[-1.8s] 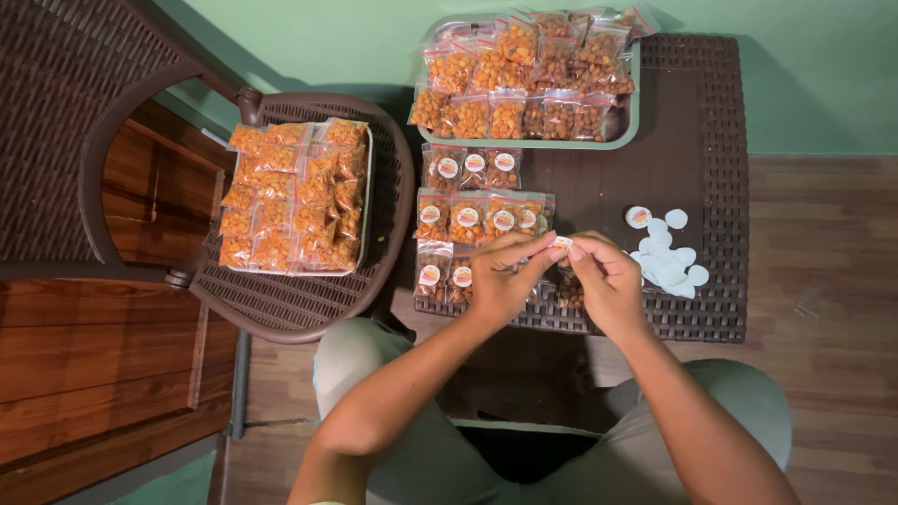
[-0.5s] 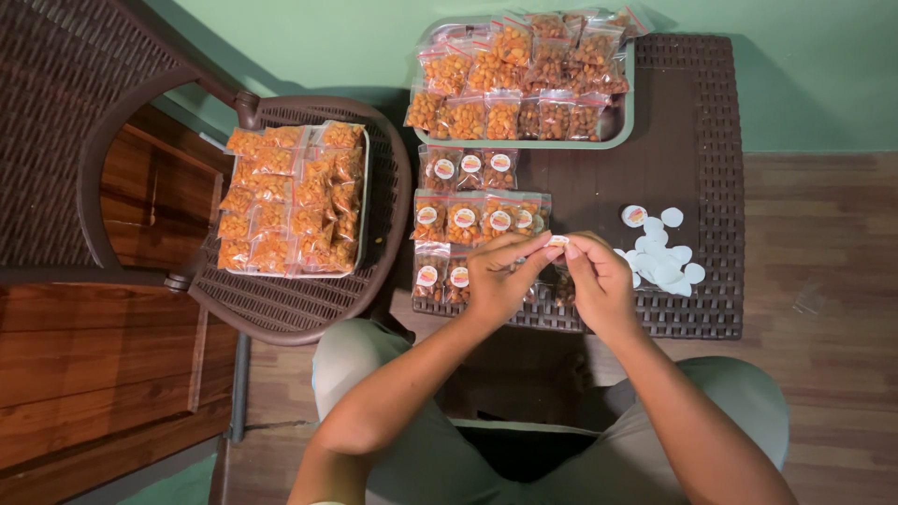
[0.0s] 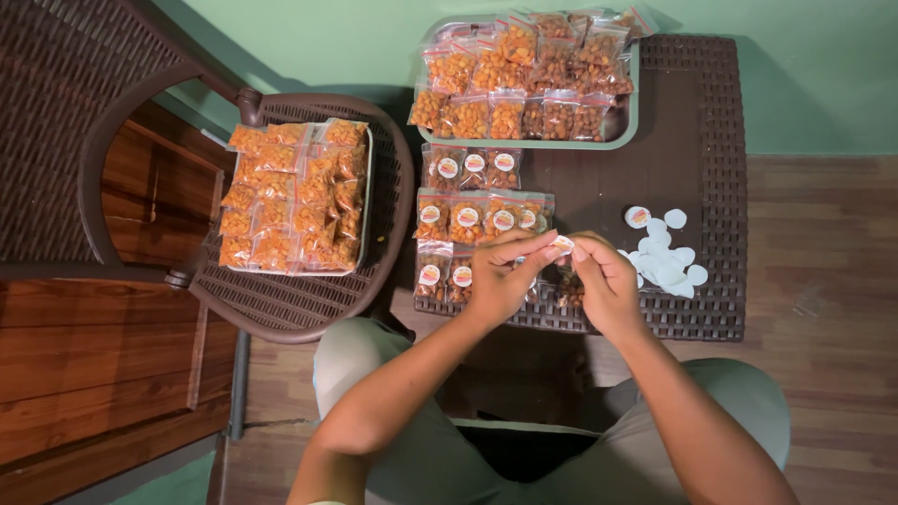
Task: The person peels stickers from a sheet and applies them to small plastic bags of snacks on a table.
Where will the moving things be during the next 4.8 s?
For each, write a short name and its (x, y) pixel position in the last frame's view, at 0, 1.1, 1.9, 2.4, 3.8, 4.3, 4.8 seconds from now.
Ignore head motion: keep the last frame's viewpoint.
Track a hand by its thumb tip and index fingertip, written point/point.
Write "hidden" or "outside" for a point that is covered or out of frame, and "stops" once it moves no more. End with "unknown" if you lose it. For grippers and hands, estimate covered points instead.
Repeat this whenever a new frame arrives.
white round sticker backing: hidden hidden hidden hidden (579, 240) (609, 231) (648, 248)
left hand: (558, 250)/(552, 230) (560, 249)/(548, 225) (560, 255)/(566, 247) (554, 258)/(558, 251) stops
right hand: (577, 246)/(557, 252) (573, 253)/(565, 249) (571, 250)/(569, 250) (568, 251)/(565, 254) (596, 244)/(591, 241) (626, 241)/(619, 232) (672, 256)/(664, 263)

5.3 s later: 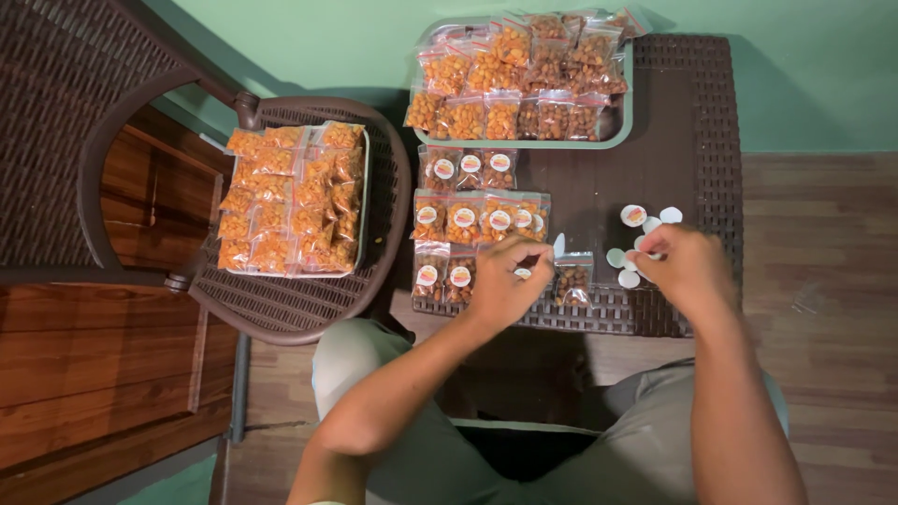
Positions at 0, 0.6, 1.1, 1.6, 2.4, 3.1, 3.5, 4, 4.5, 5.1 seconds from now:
round printed sticker: (558, 245) (562, 252) (572, 251) (571, 252) (576, 265) (579, 280) stops
left hand: (546, 258)/(558, 255) (557, 261)/(563, 258) (555, 249)/(557, 250) (560, 254)/(562, 255) (568, 270)/(568, 269) (565, 294)/(569, 286) (561, 289)/(557, 292) (561, 288)/(557, 292) (560, 289)/(557, 293) (564, 286)/(551, 286)
right hand: (632, 255)/(642, 255) (572, 264)/(564, 256) (580, 252)/(575, 249) (585, 255)/(578, 254) (590, 270)/(589, 267) (595, 286)/(589, 290) (591, 291)/(585, 293) stops

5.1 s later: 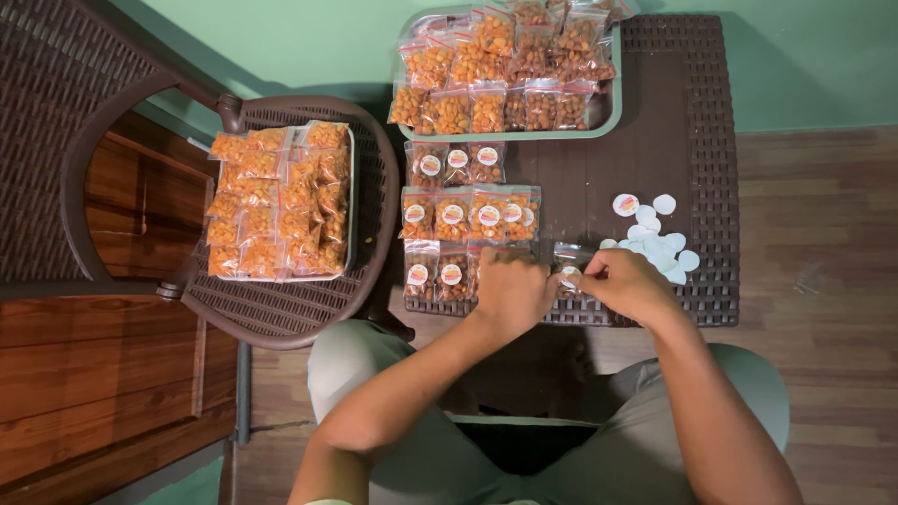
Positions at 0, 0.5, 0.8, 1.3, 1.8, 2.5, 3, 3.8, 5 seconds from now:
round printed sticker: (570, 276) (567, 278) (571, 270) (568, 263) (546, 249) (472, 270) (460, 268) stops
small bag of brown snacks: (570, 272) (565, 274) (572, 264) (571, 256) (548, 243) (474, 268) (460, 268) (455, 274) (452, 266)
left hand: (555, 280)/(542, 280) (557, 280)/(546, 278) (560, 266)/(556, 267) (566, 257)/(564, 249) (544, 242)/(542, 234) (444, 252)/(439, 231) (415, 275)/(424, 254) (428, 246)/(425, 235) (410, 76)/(410, 75)
right hand: (578, 284)/(584, 283) (577, 285)/(600, 270) (587, 258)/(595, 246) (567, 258)/(575, 256) (555, 238)/(556, 234) (483, 265)/(490, 233) (461, 262)/(469, 240) (453, 275)/(453, 251) (445, 92)/(454, 40)

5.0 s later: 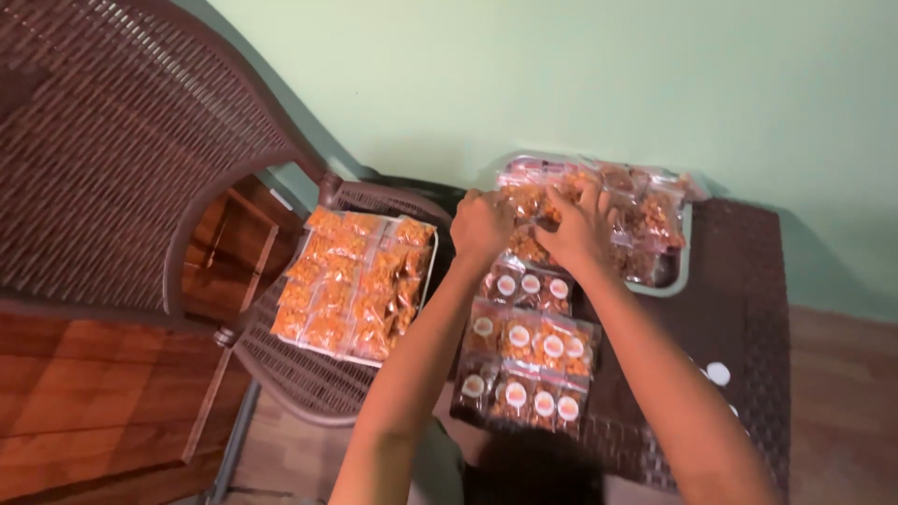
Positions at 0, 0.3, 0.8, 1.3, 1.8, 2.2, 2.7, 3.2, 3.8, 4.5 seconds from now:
small bag of orange snacks: (522, 201) (522, 197) (518, 195) (586, 336) (627, 426) (611, 425) (616, 431) stops
left hand: (505, 210)/(503, 206) (515, 211)/(509, 207) (530, 209)/(506, 193) (588, 350)/(585, 344) (610, 424)/(606, 417) (580, 412)/(579, 408) (570, 416)/(574, 413) (599, 418)/(596, 398) (612, 438)/(608, 416) (608, 433)/(602, 404)
right hand: (532, 230)/(550, 190) (516, 222)/(538, 185) (524, 210)/(527, 186) (587, 348)/(601, 334) (628, 429)/(630, 417) (622, 437)/(624, 422) (605, 436)/(610, 419) (676, 383)/(697, 364) (667, 376)/(687, 363) (669, 375)/(685, 362)

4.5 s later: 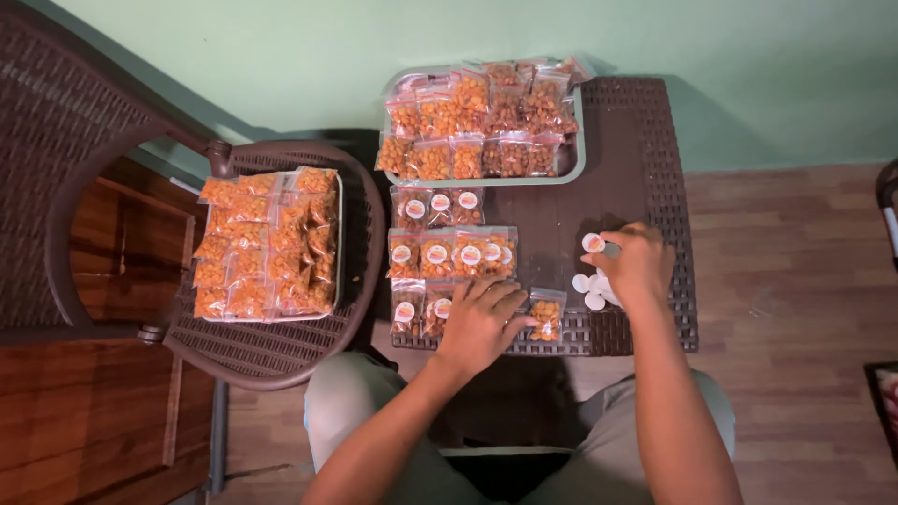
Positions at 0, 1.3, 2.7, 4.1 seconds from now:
round printed sticker: (593, 243) (605, 234) (539, 268) (524, 290)
left hand: (535, 320)/(526, 295) (573, 258)/(573, 234) (536, 270)/(535, 268) (525, 284)/(527, 275)
right hand: (591, 257)/(603, 242) (601, 252)/(609, 229) (542, 270)/(544, 255) (524, 298)/(525, 273)

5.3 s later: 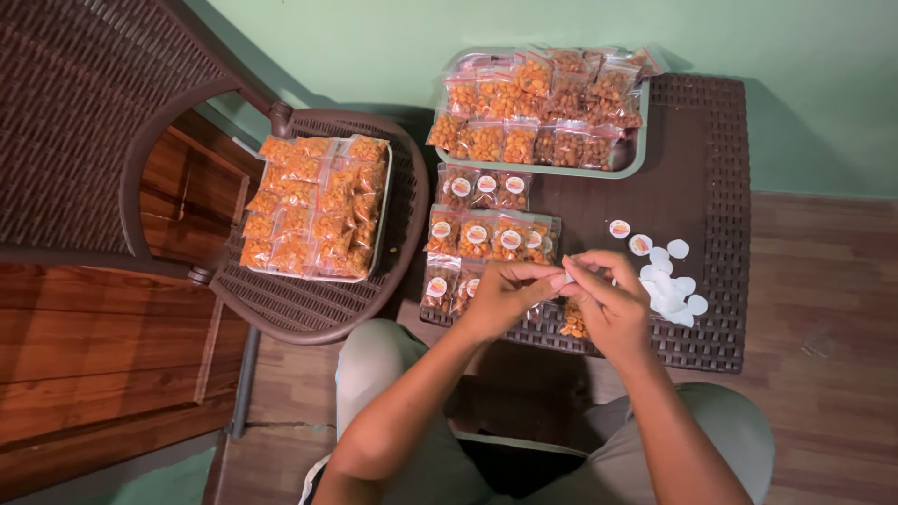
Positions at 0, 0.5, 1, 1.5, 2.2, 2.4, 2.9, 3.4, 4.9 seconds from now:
left hand: (572, 277)/(572, 263) (566, 282)/(571, 275) (561, 278)/(566, 279) stops
right hand: (562, 283)/(565, 260) (564, 284)/(570, 269) (568, 282)/(567, 272) (569, 280)/(564, 268) (566, 282)/(563, 275) stops

